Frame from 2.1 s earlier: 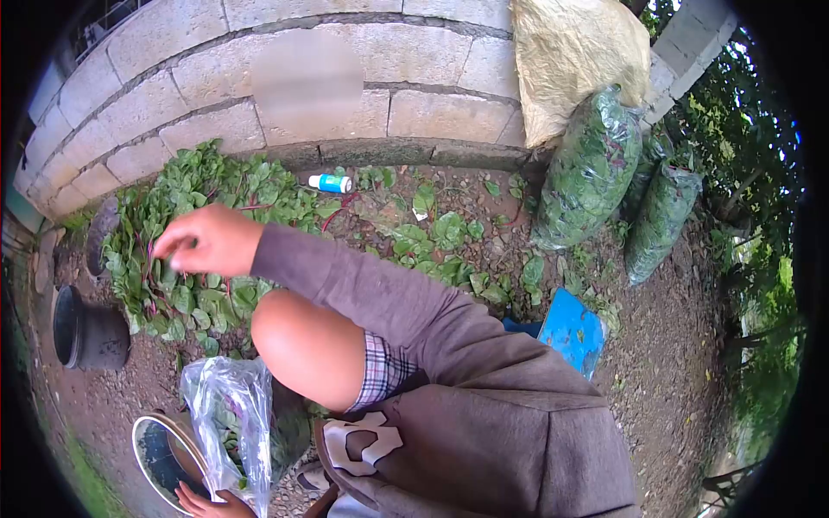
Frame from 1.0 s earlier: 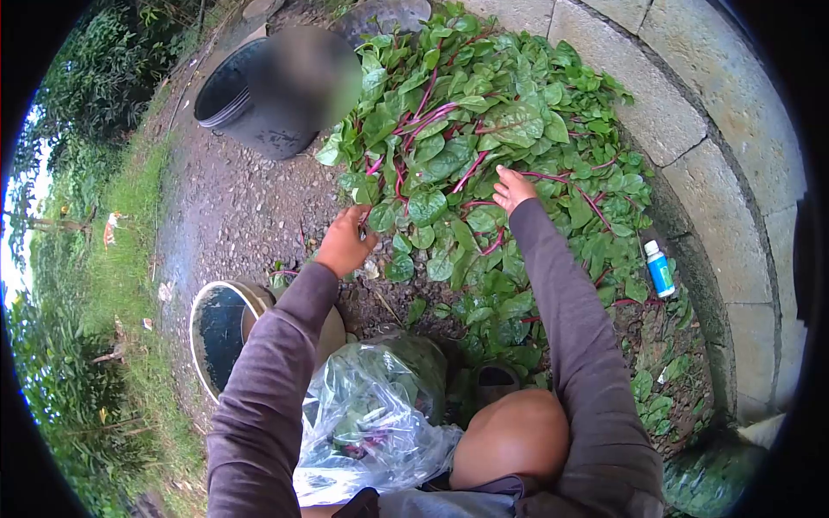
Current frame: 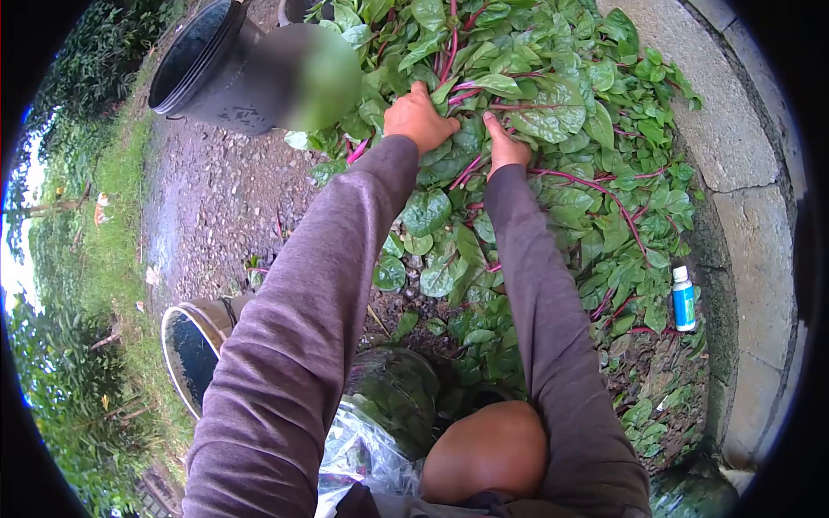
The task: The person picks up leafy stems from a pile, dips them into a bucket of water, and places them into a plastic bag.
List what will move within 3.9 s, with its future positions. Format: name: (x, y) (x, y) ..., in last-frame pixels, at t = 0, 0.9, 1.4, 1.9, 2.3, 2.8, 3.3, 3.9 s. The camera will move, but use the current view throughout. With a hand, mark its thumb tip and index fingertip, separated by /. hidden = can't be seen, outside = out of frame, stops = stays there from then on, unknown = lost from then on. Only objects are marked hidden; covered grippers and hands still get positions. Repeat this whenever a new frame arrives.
large clump of leafy stems: (499, 91) (604, 241) (575, 295) hidden hidden hidden hidden hidden
left hand: (456, 125)/(419, 91) (563, 319)/(519, 271) outside/(205, 515) outside outside outside/(227, 513) stops
right hand: (487, 115)/(501, 125) (634, 256)/(649, 234) (603, 384)/(626, 367) unknown

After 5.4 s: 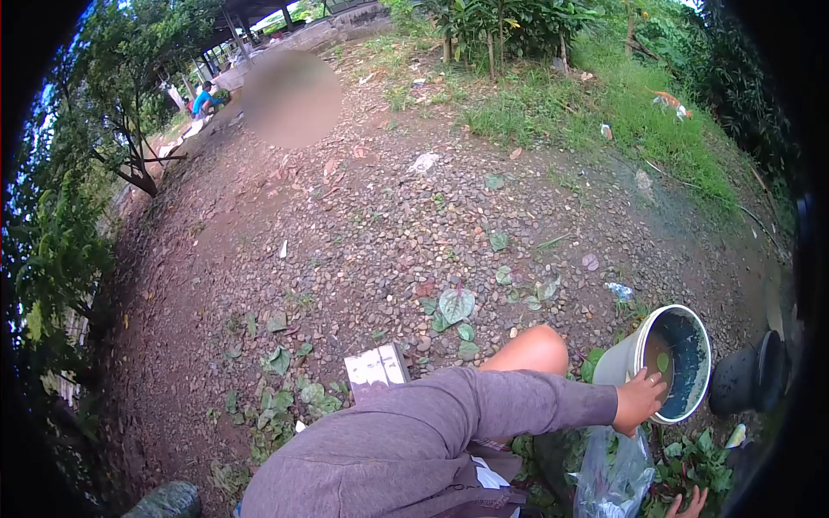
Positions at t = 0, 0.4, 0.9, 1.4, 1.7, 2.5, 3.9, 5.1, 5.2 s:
bunch of leafy red stems: hidden hidden hidden outside outside (646, 507) stops
left hand: (627, 439)/(654, 405) (633, 476)/(667, 460) outside outside outside (649, 499)/(645, 500) (635, 500)/(632, 500) (629, 508)/(634, 505) (628, 510)/(632, 507)

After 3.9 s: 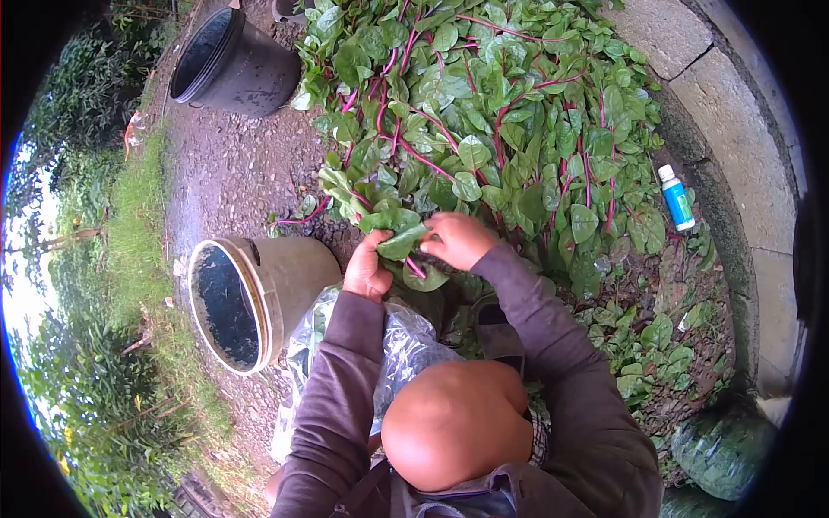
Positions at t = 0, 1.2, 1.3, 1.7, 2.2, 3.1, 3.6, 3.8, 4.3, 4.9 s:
bunch of leafy red stems: (382, 227) (383, 214) (387, 211) (411, 202) (393, 224) (395, 219) (401, 226) (396, 223) (398, 219) (411, 218)
left hand: (386, 231)/(396, 223) (404, 231)/(399, 216) (408, 231)/(403, 217) (430, 218)/(425, 212) (408, 249)/(408, 235) (412, 239)/(408, 228) (412, 239)/(424, 237) (410, 238)/(417, 233) (410, 238)/(413, 233) (418, 238)/(420, 231)
right hand: (426, 245)/(424, 234) (486, 203)/(499, 200) (485, 224)/(500, 214) (448, 255)/(449, 248) (479, 258)/(489, 256) (446, 252)/(446, 240) (444, 254)/(446, 242) (463, 237)/(460, 231) (484, 259)/(494, 249) (425, 262)/(428, 253)

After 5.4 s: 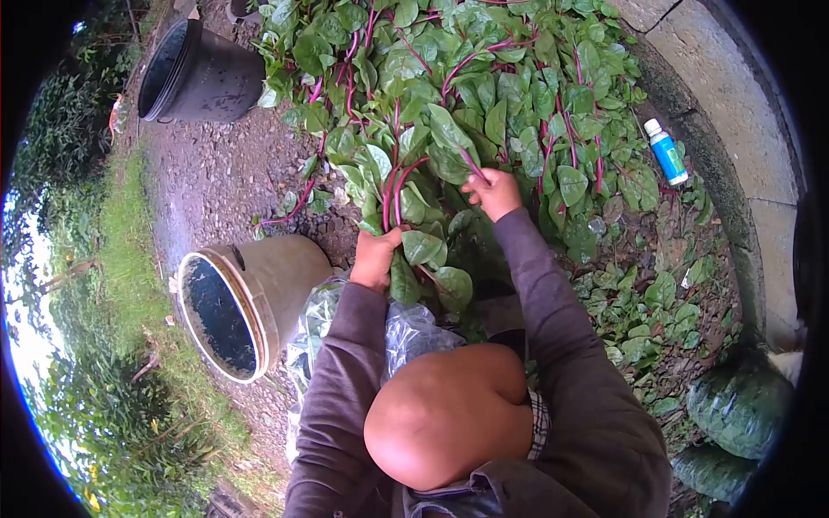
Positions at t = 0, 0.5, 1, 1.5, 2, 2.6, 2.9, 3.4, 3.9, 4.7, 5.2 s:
bunch of leafy red stems: (394, 201) (354, 201) (354, 192) (360, 195) (356, 203) (344, 200) (348, 198) (359, 193) (333, 204) (330, 203) (328, 186)
left hand: (405, 228)/(401, 214) (370, 214)/(370, 207) (373, 215)/(379, 200) (372, 213)/(384, 205) (364, 216)/(368, 207) (355, 212)/(347, 202) (363, 210)/(357, 201) (379, 217)/(380, 205) (335, 214)/(352, 205) (343, 213)/(344, 206) (343, 210)/(363, 202)
right hand: (469, 177)/(465, 183) (432, 201)/(423, 208) (403, 218)/(400, 194) (405, 232)/(391, 218) (446, 280)/(445, 274) (441, 199)/(442, 200) (472, 207)/(470, 212) (389, 248)/(395, 241) (514, 163)/(516, 169) (400, 160)/(407, 151) (360, 231)/(358, 213)

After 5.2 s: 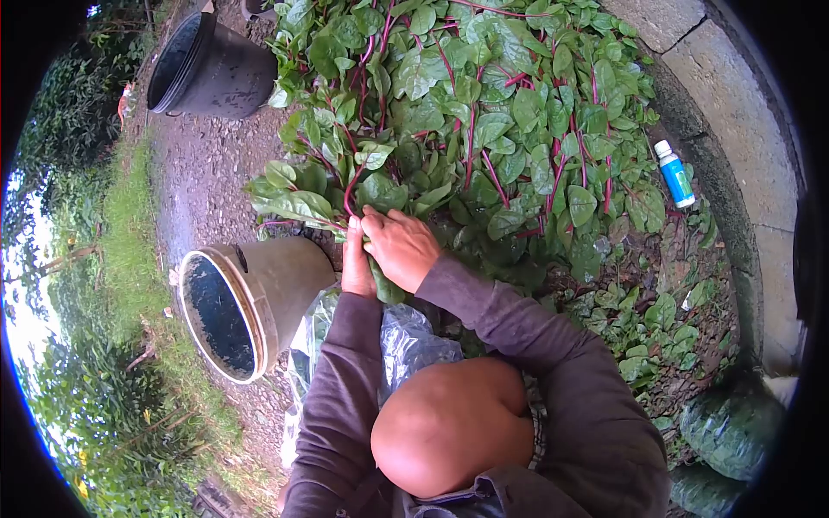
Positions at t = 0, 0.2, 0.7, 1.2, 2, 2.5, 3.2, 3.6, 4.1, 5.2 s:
bunch of leafy red stems: (337, 194) (336, 196) (349, 200) (361, 196) (358, 196) (362, 201) (386, 183) (403, 167) (392, 152) (239, 325)
left hand: (351, 220)/(371, 213) (352, 219)/(364, 215) (367, 220)/(366, 210) (370, 216)/(384, 211) (369, 213)/(383, 212) (360, 219)/(381, 224) (417, 209)/(394, 207) (392, 178)/(426, 183) (365, 189)/(370, 185) (296, 480)/(277, 461)
right hand: (367, 242)/(366, 224) (415, 195)/(416, 185) (461, 176)/(469, 175) (457, 184)/(468, 185) (423, 193)/(427, 188) (400, 154)/(402, 149) (421, 210)/(428, 212) (417, 249)/(445, 192) (407, 214)/(414, 184) (232, 316)/(229, 311)

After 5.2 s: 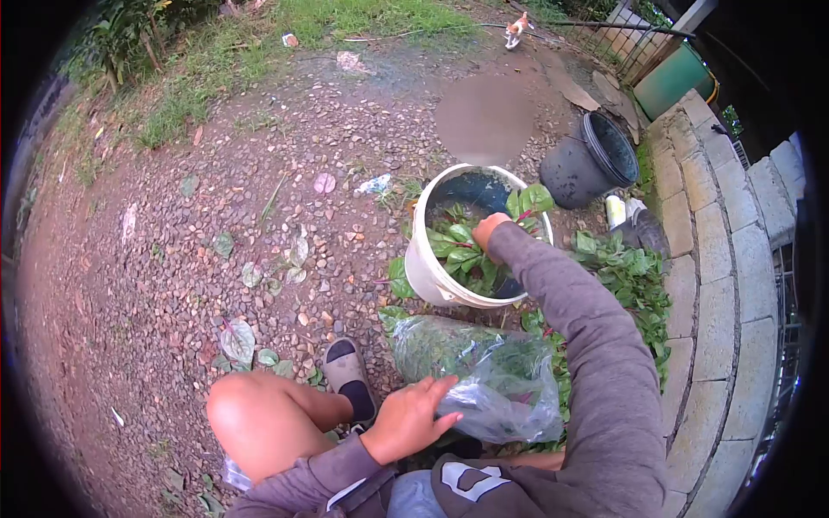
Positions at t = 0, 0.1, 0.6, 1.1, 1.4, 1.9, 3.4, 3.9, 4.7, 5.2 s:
clear plastic bag of greens: (474, 376) (474, 376) (474, 376) (474, 376) (485, 372) (484, 376) (481, 359) (488, 375) (482, 369) (501, 355)
bunch of leafy red stems: (473, 249) (466, 252) (469, 250) (540, 195) (584, 170) (556, 200) (506, 356) (508, 379) (519, 369) (519, 369)
single long red leafy stem: hidden hidden hidden hidden hidden hidden hidden (566, 308) (473, 260) (600, 212)
left hand: (459, 416)/(454, 380) (460, 415)/(456, 377) (474, 412)/(474, 373) (480, 411)/(479, 371) (481, 412)/(498, 385) (499, 441)/(495, 424) (500, 291)/(510, 277) (502, 412)/(531, 385) (500, 366)/(506, 350) (508, 327)/(515, 304)
right hand: (499, 252)/(488, 238) (481, 261)/(471, 246) (493, 257)/(480, 239) (584, 242)/(581, 200) (591, 235)/(601, 200) (554, 248)/(566, 217) (519, 429)/(522, 393) (545, 394)/(537, 364) (508, 255)/(506, 250) (597, 302)/(589, 293)

